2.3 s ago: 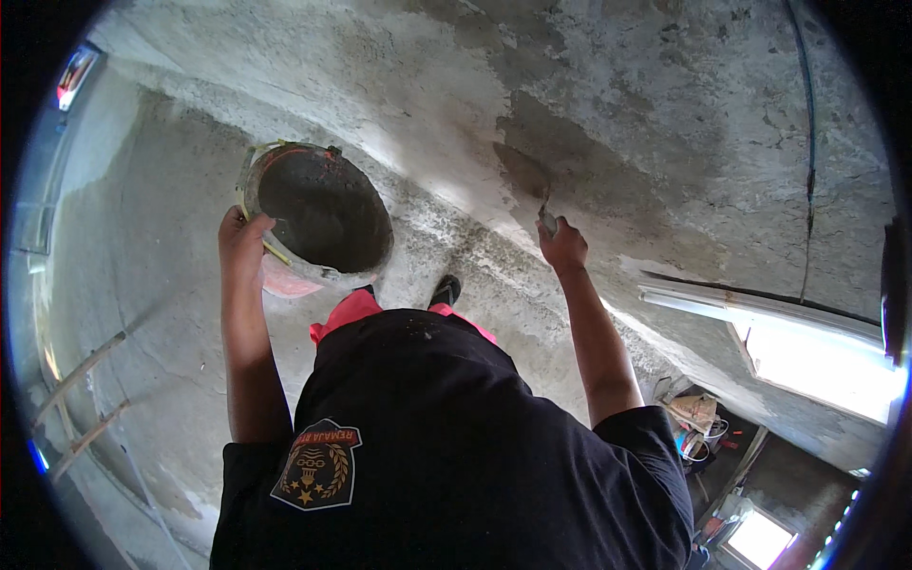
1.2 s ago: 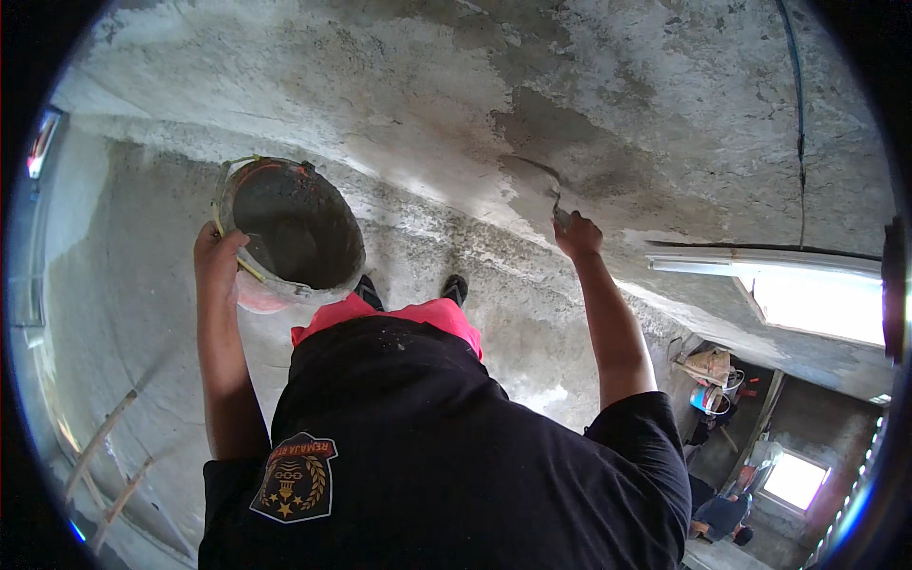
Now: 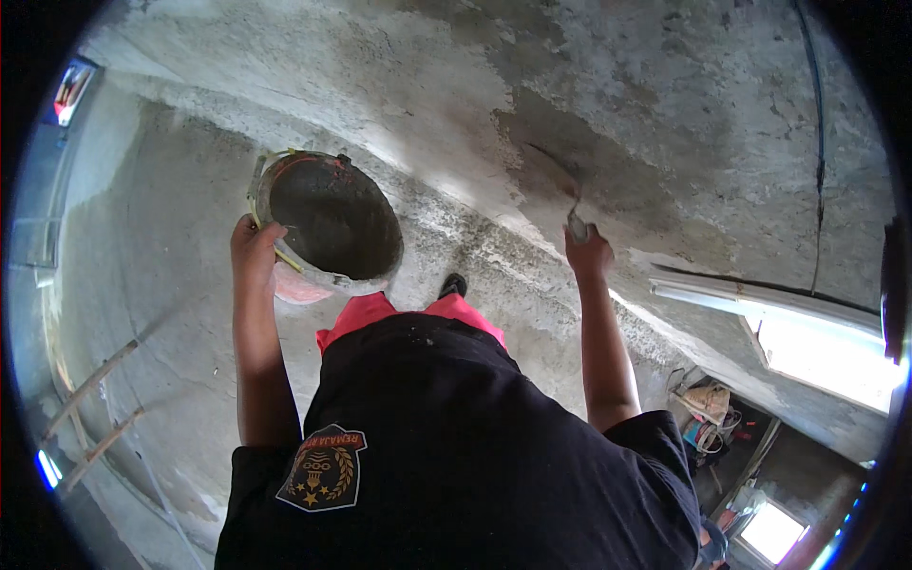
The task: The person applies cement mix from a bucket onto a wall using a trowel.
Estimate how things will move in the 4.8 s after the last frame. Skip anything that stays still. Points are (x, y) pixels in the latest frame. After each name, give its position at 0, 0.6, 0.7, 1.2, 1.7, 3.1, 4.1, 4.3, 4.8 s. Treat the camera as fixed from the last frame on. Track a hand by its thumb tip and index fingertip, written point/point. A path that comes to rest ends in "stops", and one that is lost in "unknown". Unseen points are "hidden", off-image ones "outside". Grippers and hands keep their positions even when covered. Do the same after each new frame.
pink cement bucket: (323, 225) (247, 221) (220, 219) (157, 182) (143, 133) (129, 120) (148, 117) (152, 118) (214, 151)
pointed metal trowel: (557, 181) (515, 201) (462, 185) (228, 155) (210, 138) (195, 100) (199, 96) (224, 112) (309, 151)
left hand: (279, 224)/(274, 216) (215, 219)/(212, 212) (187, 212)/(185, 202) (116, 186)/(117, 175) (97, 142)/(101, 137) (104, 106)/(107, 103) (111, 116)/(119, 112) (119, 118)/(129, 109) (162, 154)/(168, 135)
right hand: (566, 229)/(584, 230) (509, 242)/(525, 258) (474, 238)/(490, 253) (283, 175)/(288, 145) (266, 117)/(260, 106) (244, 77)/(229, 66) (253, 83)/(252, 61) (279, 108)/(281, 84) (344, 198)/(362, 173)

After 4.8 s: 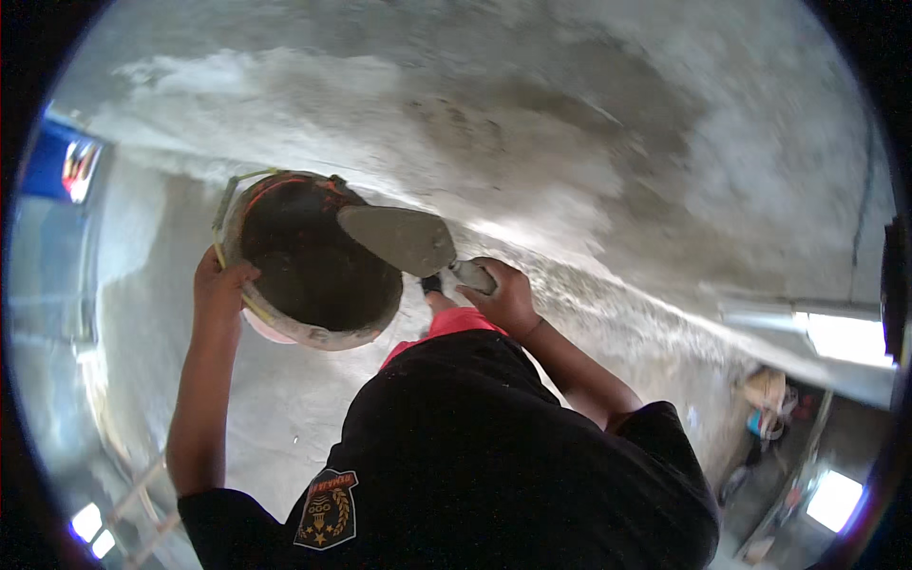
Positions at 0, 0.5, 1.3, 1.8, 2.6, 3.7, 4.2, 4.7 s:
pink cement bucket: (314, 259) (392, 290) (405, 382) (435, 374) (450, 354) (440, 347) stops
pointed metal trowel: (413, 244) (520, 294) (616, 254) (616, 240) (631, 256) (633, 242) (637, 246) (639, 253)
left hand: (250, 269)/(249, 244) (344, 303)/(339, 287) (367, 421)/(346, 405) (400, 418)/(377, 397) (413, 387)/(395, 368) (402, 371)/(390, 355) stops
right hand: (462, 290)/(474, 262) (555, 342)/(567, 324) (634, 296)/(642, 287) (636, 273)/(643, 271) (651, 294)/(656, 301) (651, 278)/(659, 282) (655, 285)/(662, 289) (654, 291)/(660, 295)

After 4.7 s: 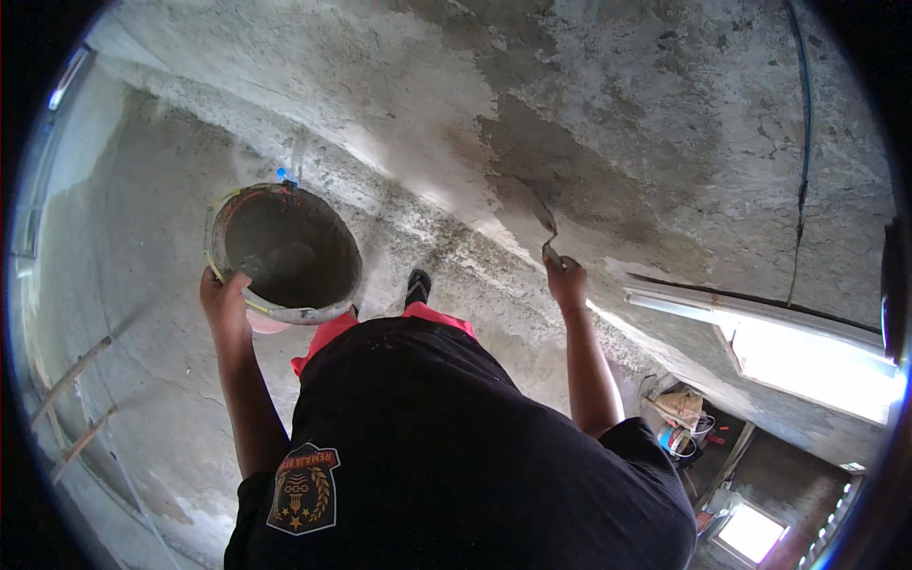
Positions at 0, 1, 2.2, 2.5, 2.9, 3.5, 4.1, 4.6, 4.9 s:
pink cement bucket: (285, 255) (295, 251) (331, 254) (335, 256) (326, 249) (311, 219) (312, 209) (329, 202) (353, 200)
pointed metal trowel: (536, 211) (525, 213) (505, 193) (511, 186) (508, 194) (372, 234) (346, 226) (382, 229) (411, 234)
left hand: (241, 276)/(234, 259) (248, 272)/(240, 254) (278, 273)/(269, 251) (282, 273)/(274, 253) (280, 254)/(274, 238) (267, 213)/(264, 200) (270, 194)/(269, 181) (291, 182)/(288, 168) (313, 184)/(310, 171)
right hand: (547, 253)/(556, 261) (531, 264)/(540, 269) (518, 233)/(532, 231) (520, 229)/(534, 225) (523, 235)/(526, 227) (420, 267)/(431, 252) (390, 265)/(397, 248) (426, 283)/(438, 260) (454, 293)/(466, 267)

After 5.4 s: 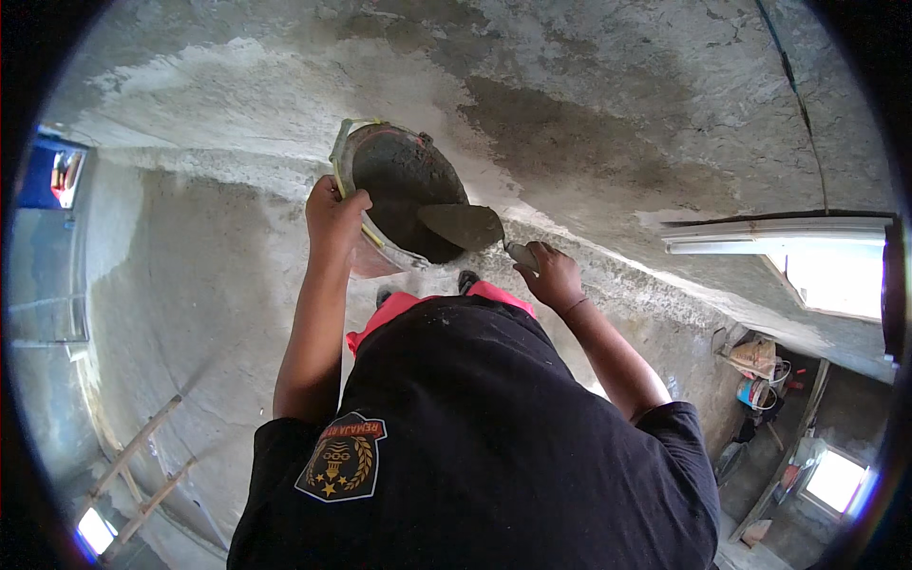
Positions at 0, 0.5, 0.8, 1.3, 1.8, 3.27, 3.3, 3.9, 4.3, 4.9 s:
pink cement bucket: (402, 197) (422, 187) (424, 186) (418, 181) (384, 199) (330, 253) (327, 255) (324, 255) (327, 262) (333, 259)
pointed metal trowel: (472, 229) (501, 211) (512, 206) (516, 186) (518, 154) (520, 174) (516, 173) (529, 161) (525, 179) (530, 183)
left hand: (366, 197)/(357, 190) (386, 190)/(376, 183) (390, 189)/(379, 183) (381, 184)/(369, 176) (347, 209)/(336, 200) (294, 265)/(287, 258) (293, 266)/(285, 259) (291, 266)/(283, 262) (295, 271)/(288, 268) (299, 274)/(291, 268)
right hand: (518, 268)/(529, 249) (540, 251)/(550, 231) (548, 247)/(559, 230) (551, 230)/(560, 215) (547, 192)/(562, 189) (534, 206)/(552, 210) (535, 209)/(553, 213) (548, 201)/(567, 203) (547, 212)/(565, 218) (547, 208)/(567, 216)

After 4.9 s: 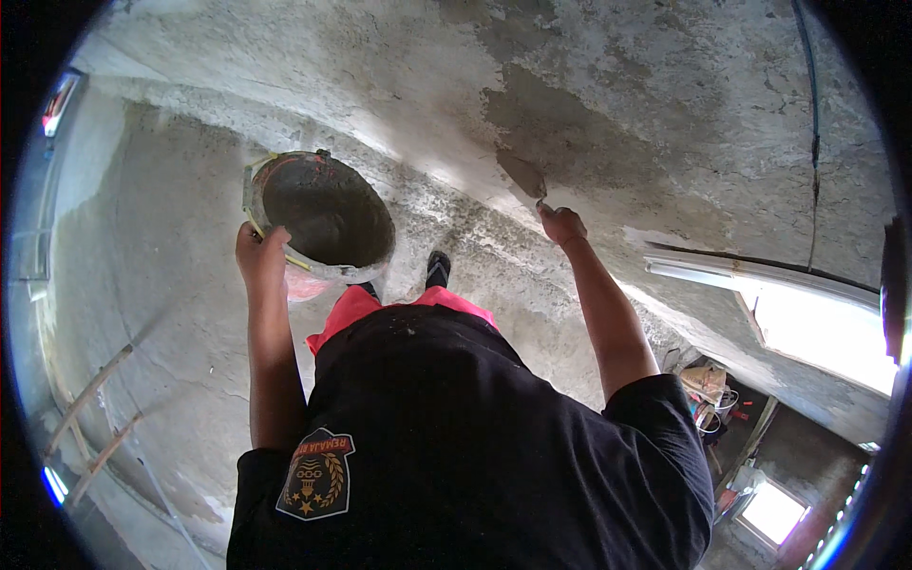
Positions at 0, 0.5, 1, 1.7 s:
pointed metal trowel: (526, 177) (528, 180) (511, 153) (529, 142)
right hand: (538, 204)/(554, 216) (541, 210)/(557, 219) (530, 189)/(541, 196) (550, 189)/(564, 194)

